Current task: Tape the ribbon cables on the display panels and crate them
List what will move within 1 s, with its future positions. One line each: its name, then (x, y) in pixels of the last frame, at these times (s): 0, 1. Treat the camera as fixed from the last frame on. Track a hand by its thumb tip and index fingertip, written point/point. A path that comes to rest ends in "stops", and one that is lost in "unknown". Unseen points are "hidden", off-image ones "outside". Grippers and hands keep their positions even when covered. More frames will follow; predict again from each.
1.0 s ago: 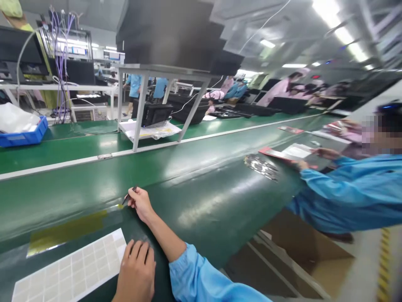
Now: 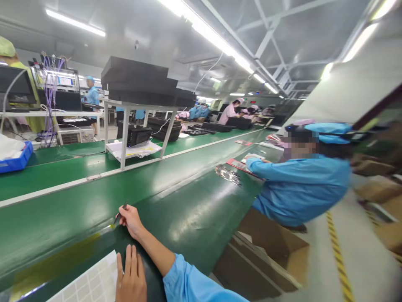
left hand: (140, 273)/(139, 256) (137, 281)/(145, 264)

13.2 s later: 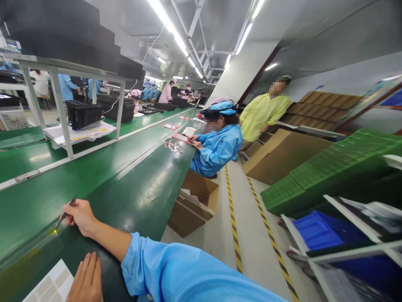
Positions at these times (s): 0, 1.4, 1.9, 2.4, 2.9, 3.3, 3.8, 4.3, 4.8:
right hand: (57, 203)/(66, 209) (61, 206)/(65, 211) (59, 203)/(65, 208) (59, 201)/(66, 208) (59, 202)/(66, 208) (59, 202)/(66, 208) (63, 205)/(64, 212) stops

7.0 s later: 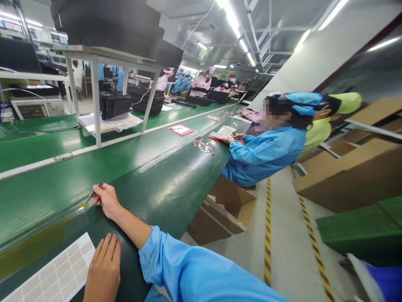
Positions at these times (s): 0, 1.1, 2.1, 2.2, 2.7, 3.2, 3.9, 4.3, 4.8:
black tweezers: (94, 193) (95, 195) (96, 195) (96, 195) (96, 195) (96, 195) (97, 195) (96, 195) (102, 188)
small piece of yellow tape: (84, 206) (86, 208) (86, 209) (86, 209) (86, 208) (86, 208) (87, 208) (87, 207) (92, 199)
right hand: (92, 184)/(91, 189) (93, 187)/(92, 190) (93, 187)/(92, 190) (94, 187)/(92, 190) (94, 187)/(92, 190) (94, 187)/(93, 190) (94, 187)/(93, 190) (95, 186)/(93, 189) (103, 181)/(101, 184)

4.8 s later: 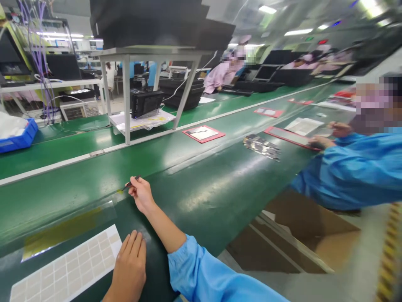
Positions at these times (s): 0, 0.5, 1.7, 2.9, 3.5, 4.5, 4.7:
black tweezers: (130, 184) (125, 188) (162, 171) (213, 162) (217, 162) (183, 191) (181, 210)
small piece of yellow tape: (120, 192) (113, 199) (150, 177) (197, 162) (200, 160) (172, 203) (168, 228)
display panel on red bubble wrap: (203, 133) (203, 133) (203, 133) (203, 126) hidden (171, 208) (162, 215)
left hand: (134, 257)/(145, 241) (134, 257)/(144, 242) (136, 251)/(141, 249) (182, 130)/(178, 130) unknown
right hand: (131, 176)/(129, 179) (123, 181)/(122, 183) (162, 164)/(159, 167) (215, 155)/(212, 163) (221, 156)/(216, 159) (177, 184)/(184, 187) (175, 202)/(181, 206)

